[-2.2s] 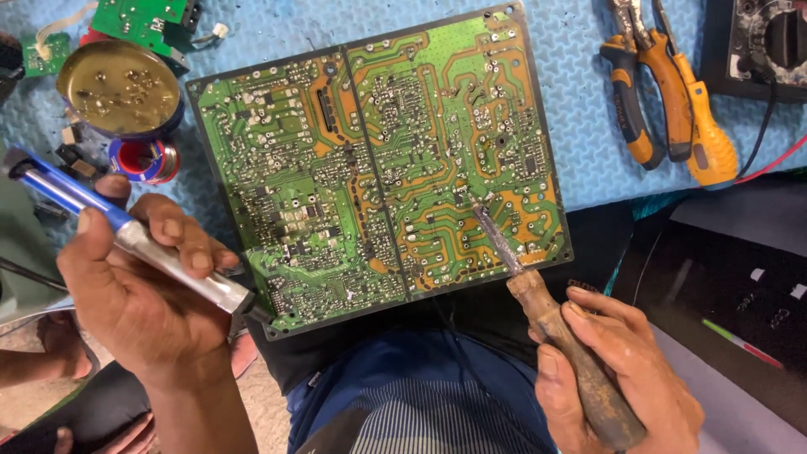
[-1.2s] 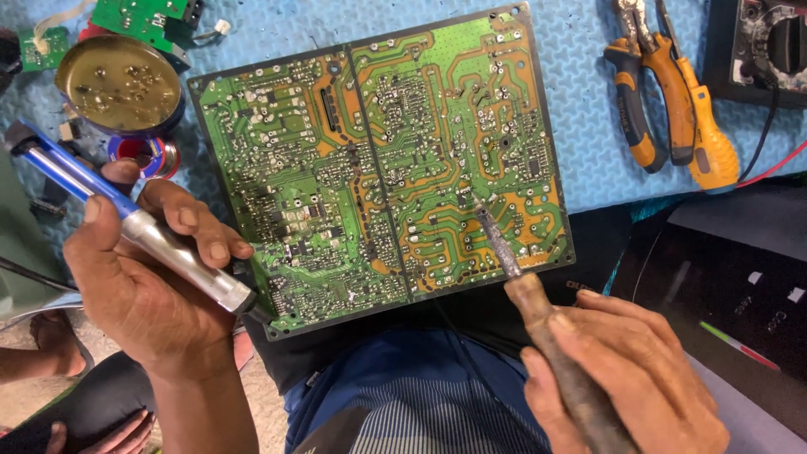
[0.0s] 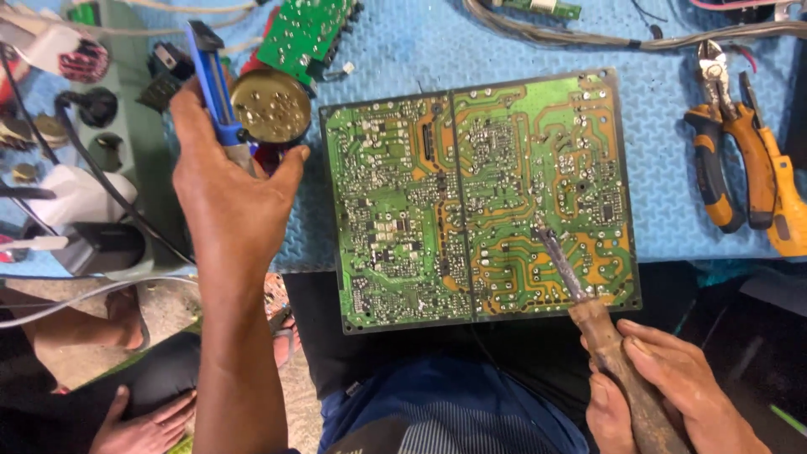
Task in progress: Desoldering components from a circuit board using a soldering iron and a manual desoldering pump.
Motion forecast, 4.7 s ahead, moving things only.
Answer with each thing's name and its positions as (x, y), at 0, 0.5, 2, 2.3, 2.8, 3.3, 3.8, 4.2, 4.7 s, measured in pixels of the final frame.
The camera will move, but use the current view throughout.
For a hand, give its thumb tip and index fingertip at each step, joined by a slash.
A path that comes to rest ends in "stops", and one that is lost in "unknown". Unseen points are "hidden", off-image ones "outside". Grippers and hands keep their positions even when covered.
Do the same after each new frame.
wooden-handled soldering iron: (607, 347) (621, 352) (649, 348) (635, 347) (623, 346) (598, 355) (597, 357) (596, 357) (612, 356)
blue and silver desoldering pump: (232, 136) (233, 170) (382, 202) (364, 197) (330, 223) (276, 233) (277, 220) (251, 202) (258, 200)
round tin of flux paste: (270, 107) (310, 135) (434, 180) (417, 176) stops
left hand: (302, 147)/(223, 89) (343, 188)/(226, 95) (452, 236)/(406, 123) (428, 230)/(386, 122) (405, 237)/(340, 148) (354, 224)/(294, 167) (343, 212)/(303, 163) (309, 188)/(287, 154) (308, 192)/(290, 155)
right hand: (601, 380)/(633, 338) (617, 379)/(649, 345) (649, 372)/(672, 337) (636, 373)/(656, 339) (627, 374)/(643, 340) (595, 383)/(617, 347) (589, 379)/(616, 359) (582, 382)/(611, 366) (601, 382)/(629, 362)

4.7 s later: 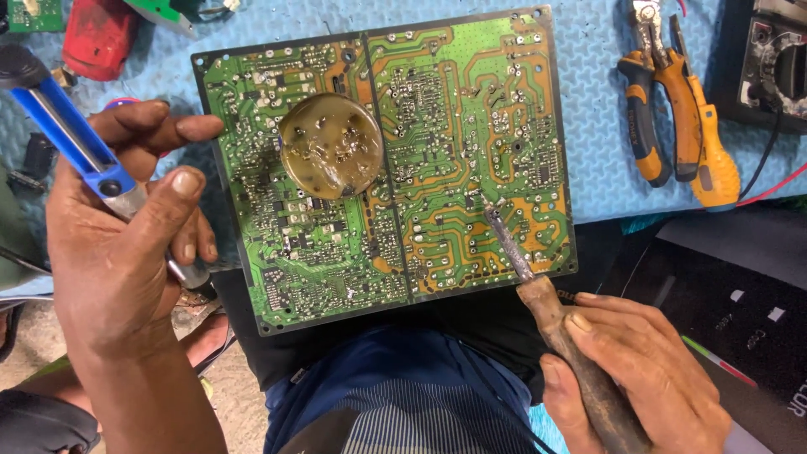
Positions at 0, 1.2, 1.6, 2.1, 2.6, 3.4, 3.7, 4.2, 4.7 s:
wooden-handled soldering iron: (556, 328) (548, 331) (548, 330) (545, 331) (545, 329) (549, 329) (553, 332) (590, 326) (566, 327)
blue and silver desoldering pump: (115, 187) (117, 189) (113, 190) (115, 189) (115, 191) (89, 202) (38, 221) (59, 253) (47, 295)
left hand: (189, 172)/(158, 123) (169, 167)/(157, 123) (167, 169)/(154, 126) (172, 165)/(156, 124) (165, 169)/(154, 128) (15, 168)/(107, 162) outside/(8, 138) (18, 260)/(78, 238) (55, 299)/(87, 307)
right hand: (546, 356)/(572, 333) (543, 358)/(567, 334) (545, 357)/(563, 333) (534, 358)/(560, 336) (540, 360)/(561, 336) (542, 357)/(565, 332) (538, 359)/(566, 335) (578, 356)/(603, 316) (561, 356)/(584, 323)

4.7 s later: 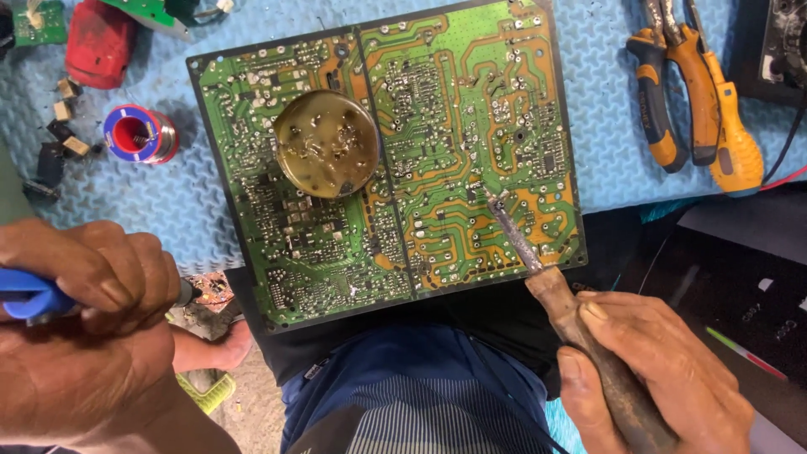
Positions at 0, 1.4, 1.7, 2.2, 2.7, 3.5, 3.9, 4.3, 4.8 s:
wooden-handled soldering iron: (572, 320) (460, 267) (631, 306) (608, 316) (581, 311) (578, 315) (563, 320) (560, 318) (556, 324)
blue and silver desoldering pump: (50, 298) (78, 302) (105, 258) (119, 227) (126, 228) (128, 231) (133, 230) stops
left hand: (56, 301)/(92, 308) outside/(158, 302) (100, 263)/(167, 268) (165, 209)/(158, 212) (177, 209)/(168, 211) (183, 210)/(172, 215) (188, 211)/(175, 214) (191, 212)/(177, 218) (194, 212)/(180, 217)
right hand: (567, 350)/(591, 316) (455, 294)/(480, 242) (660, 361)/(659, 276) (624, 339)/(632, 302) (596, 345)/(613, 294) (596, 349)/(615, 312) (570, 356)/(587, 315) (566, 356)/(587, 317) (561, 360)/(583, 328)

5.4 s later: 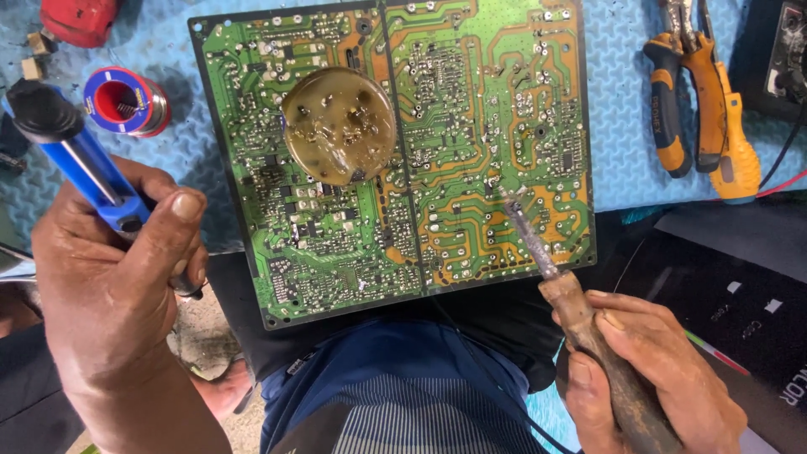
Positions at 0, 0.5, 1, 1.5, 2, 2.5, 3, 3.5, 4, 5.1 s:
wooden-handled soldering iron: (577, 319) (582, 321) (579, 318) (571, 323) (570, 320) (574, 319) (560, 320) (558, 322) (552, 326) (560, 326)
blue and silver desoldering pump: (125, 213) (127, 214) (127, 214) (128, 217) (129, 216) (124, 212) (121, 204) (121, 203) (121, 204) (108, 397)
left hand: (192, 193)/(170, 199) (193, 195)/(173, 200) (194, 195)/(172, 200) (196, 198)/(176, 203) (196, 196)/(176, 199) (180, 187)/(178, 209) (140, 185)/(171, 197) (138, 185)/(173, 197) (120, 183)/(165, 196) (103, 443)/(151, 424)
right hand: (581, 359)/(608, 326) (591, 363)/(614, 320) (572, 348)/(601, 327) (553, 343)/(583, 331) (558, 349)/(590, 331) (561, 349)/(592, 321) (539, 347)/(568, 334) (548, 352)/(579, 330) (534, 351)/(568, 337) (542, 349)/(577, 334)

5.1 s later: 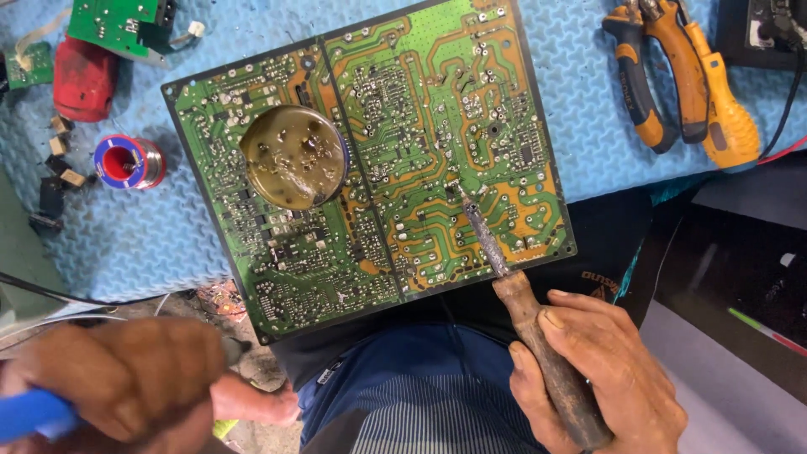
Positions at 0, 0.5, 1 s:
blue and silver desoldering pump: (69, 406) outside (281, 436)
left hand: (34, 439)/(127, 429) outside outside/(358, 438)

